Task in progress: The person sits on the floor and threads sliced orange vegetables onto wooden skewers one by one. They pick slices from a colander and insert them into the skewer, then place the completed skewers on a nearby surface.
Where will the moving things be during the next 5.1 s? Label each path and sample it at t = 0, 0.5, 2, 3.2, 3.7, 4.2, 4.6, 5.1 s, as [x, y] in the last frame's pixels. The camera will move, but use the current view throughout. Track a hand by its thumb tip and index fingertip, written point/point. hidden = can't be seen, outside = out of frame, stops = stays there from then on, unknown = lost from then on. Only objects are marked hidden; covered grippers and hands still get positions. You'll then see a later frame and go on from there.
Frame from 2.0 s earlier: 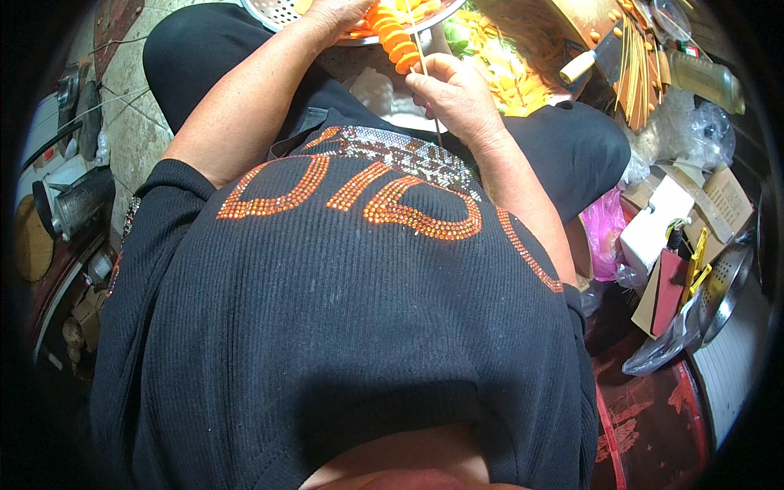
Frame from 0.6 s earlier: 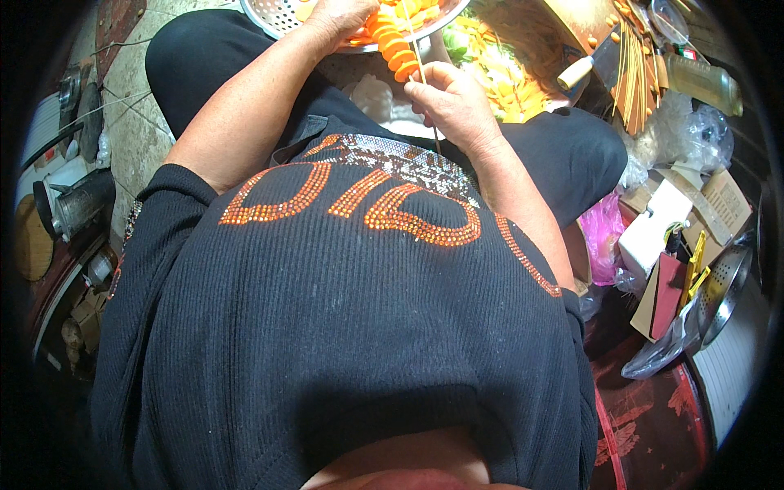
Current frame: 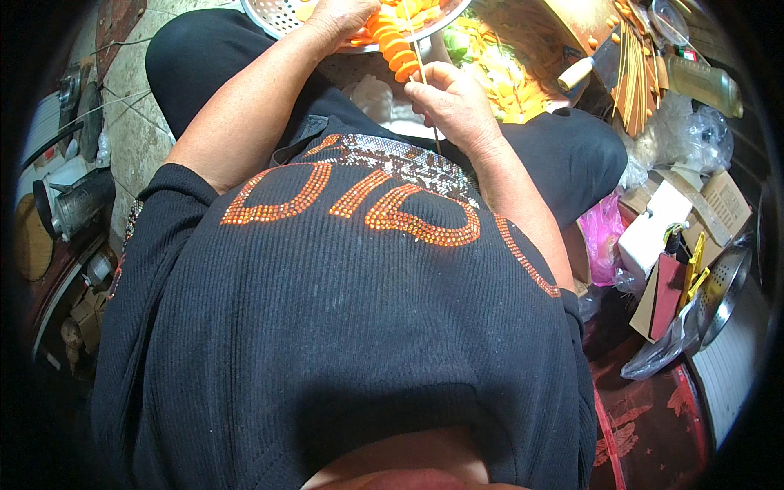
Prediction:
wooden skewer full of carrot slices: [392, 44] [392, 44] [396, 40] [174, 143] [460, 22] [488, 29] [451, 28] [435, 27]
flat wooden skewer: [423, 75] [422, 75] [429, 64] [228, 96] [493, 33] [520, 79] [494, 69] [482, 71]
left hand: [374, 5]/[374, 6] [374, 5]/[375, 4] [377, 5]/[377, 5] [392, 30]/[393, 19] [392, 1]/outside outside outside outside
right hand: [408, 87]/[410, 88] [408, 85]/[410, 90] [421, 75]/[419, 79] [271, 125]/[255, 124] [474, 42]/[454, 35] [508, 79]/[496, 68] [475, 78]/[467, 76] [464, 85]/[455, 82]

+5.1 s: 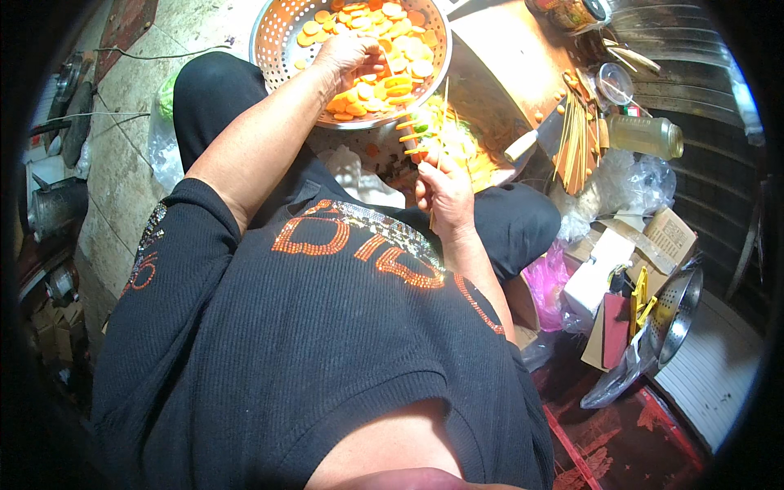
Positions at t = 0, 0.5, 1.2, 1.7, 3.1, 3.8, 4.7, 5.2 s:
wooden skewer full of carrot slices: [405, 110] [412, 118] [447, 111] [440, 116] [417, 121] [424, 113] [405, 115] [408, 114]
flat wooden skewer: [440, 152] [444, 154] [468, 152] [464, 157] [449, 155] [453, 153] [439, 156] [443, 154]
left hand: [380, 46]/[380, 44] [398, 66]/[395, 68] [384, 45]/[383, 44] [395, 71]/[391, 57] [400, 57]/[398, 59] [355, 83]/[357, 78] [379, 47]/[378, 47] [391, 58]/[390, 60]
right hand: [424, 163]/[417, 160] [428, 165]/[420, 161] [453, 154]/[445, 146] [448, 158]/[442, 151] [431, 166]/[427, 165] [435, 161]/[433, 159] [424, 168]/[418, 168] [426, 167]/[420, 165]

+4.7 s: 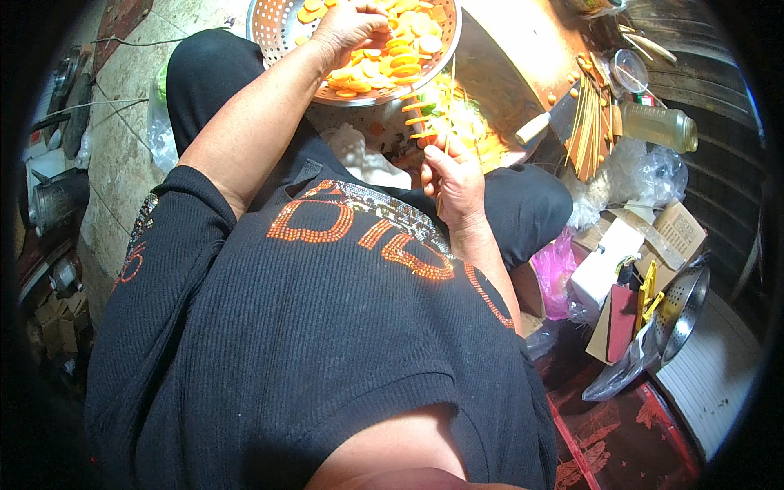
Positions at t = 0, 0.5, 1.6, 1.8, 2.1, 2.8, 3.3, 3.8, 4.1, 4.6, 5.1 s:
wooden skewer full of carrot slices: [412, 92] [415, 90] [427, 90] [427, 91] [428, 92] [421, 91] stops
left hand: [384, 22]/[383, 22] [396, 33]/[396, 35] [422, 69]/[426, 67] [422, 72]/[427, 69] [422, 72]/[429, 68] [414, 61]/[420, 63] [417, 65]/[424, 62] [420, 66]/[427, 60] [420, 66]/[425, 61] [412, 52]/[417, 63] [375, 26]/[379, 28]
right hand: [431, 147]/[424, 146] [433, 146]/[427, 144] [436, 139]/[433, 139] [435, 141]/[431, 139] [441, 139]/[444, 142] [433, 142]/[427, 137] stops

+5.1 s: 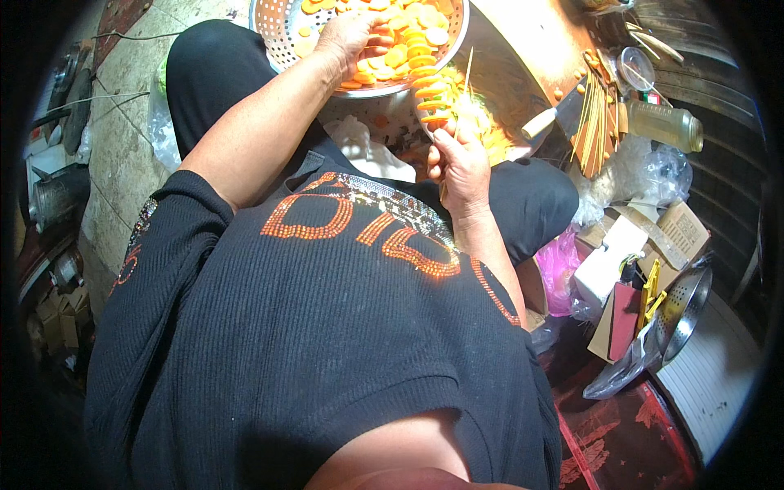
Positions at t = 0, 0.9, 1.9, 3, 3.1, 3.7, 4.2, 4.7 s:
wooden skewer full of carrot slices: [428, 83] [574, 44] [549, 45] stops
flat wooden skewer: [459, 122] [573, 81] [540, 77] [425, 73] [421, 74] [403, 112] [394, 105] [412, 79]
carrot slice: hidden hidden [405, 27] [400, 15] [394, 13] [384, 46] [378, 71] [419, 99]
left hand: [380, 17]/[384, 20] [369, 51]/[379, 30] [401, 32]/[405, 25] [392, 18]/[393, 19] [387, 19]/[388, 19] [381, 51]/[379, 48] [372, 75]/[367, 68] [378, 57]/[384, 53]
right hand: [440, 130]/[438, 133] [557, 70]/[556, 71] [526, 83]/[524, 71] [436, 108]/[423, 104] [432, 112]/[419, 108] [407, 134]/[392, 132] [401, 121]/[390, 124] [422, 113]/[408, 110]

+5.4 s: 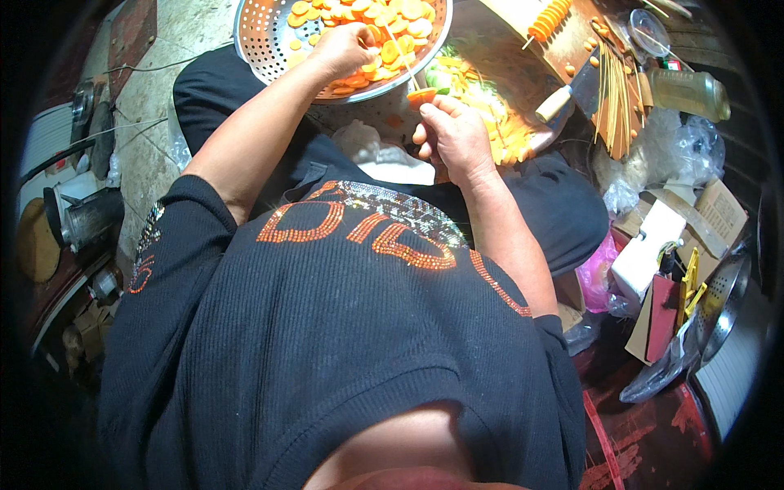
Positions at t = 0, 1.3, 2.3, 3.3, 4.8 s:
flat wooden skewer: [413, 78] [388, 97] [407, 74] [391, 84] [382, 96]
carrot slice: [421, 94] [402, 115] [416, 92] [404, 105] [401, 123]
carrot slice: [371, 36] [345, 42] [412, 81] [397, 95] [393, 114]
left hand: [369, 56]/[367, 46] [339, 46]/[338, 38] [387, 71]/[392, 60] [347, 33]/[352, 37] [338, 36]/[336, 32]
right hand: [424, 107]/[413, 107] [407, 123]/[396, 127] [418, 103]/[408, 109] [404, 118]/[394, 120] [398, 134]/[393, 139]

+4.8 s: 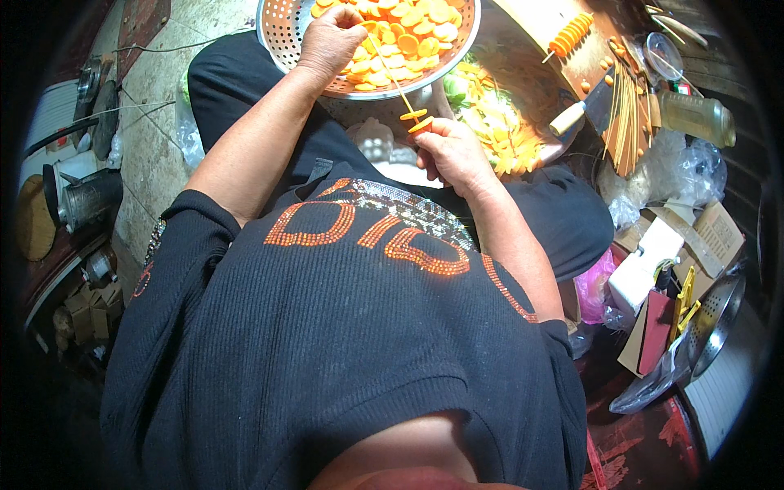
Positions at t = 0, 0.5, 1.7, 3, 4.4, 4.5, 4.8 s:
flat wooden skewer: [403, 96] [409, 99] [424, 88] [420, 91] stops
carrot slice: [420, 125] [425, 127] [432, 114] [424, 109] stops
carrot slice: [413, 115] [419, 117] [429, 104] [421, 99] stops
carrot slice: [366, 27] [375, 34] [424, 86] [420, 80] stops
left hand: [361, 31]/[359, 27] [375, 37]/[372, 33] [419, 90]/[418, 83] [415, 86]/[415, 78] stops

